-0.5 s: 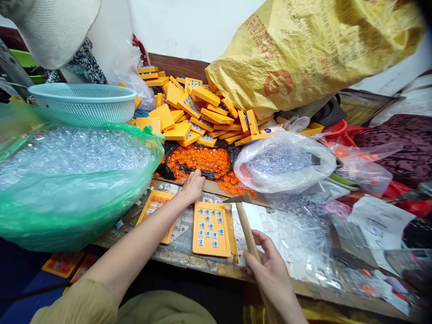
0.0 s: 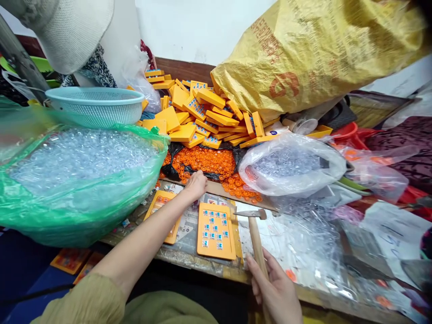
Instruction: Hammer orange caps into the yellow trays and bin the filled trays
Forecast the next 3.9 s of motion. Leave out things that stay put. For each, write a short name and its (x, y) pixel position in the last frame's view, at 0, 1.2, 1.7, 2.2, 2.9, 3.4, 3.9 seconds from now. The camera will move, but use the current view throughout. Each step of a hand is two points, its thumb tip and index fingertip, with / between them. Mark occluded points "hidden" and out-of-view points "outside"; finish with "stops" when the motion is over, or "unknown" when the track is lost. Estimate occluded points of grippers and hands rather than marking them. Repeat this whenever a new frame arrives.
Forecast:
wooden-handled hammer: (257, 247) (236, 235) (255, 236) (252, 240) (240, 237) (248, 236) (262, 236)
left hand: (210, 184)/(208, 178) (206, 214)/(208, 194) (195, 190)/(200, 189) (201, 202)/(210, 195) (209, 215)/(215, 189) (208, 208)/(211, 190) (201, 180)/(205, 175)
right hand: (247, 253)/(251, 246) (236, 249)/(235, 230) (247, 242)/(258, 232) (246, 249)/(255, 232) (242, 252)/(237, 231) (247, 250)/(249, 233) (254, 243)/(267, 234)

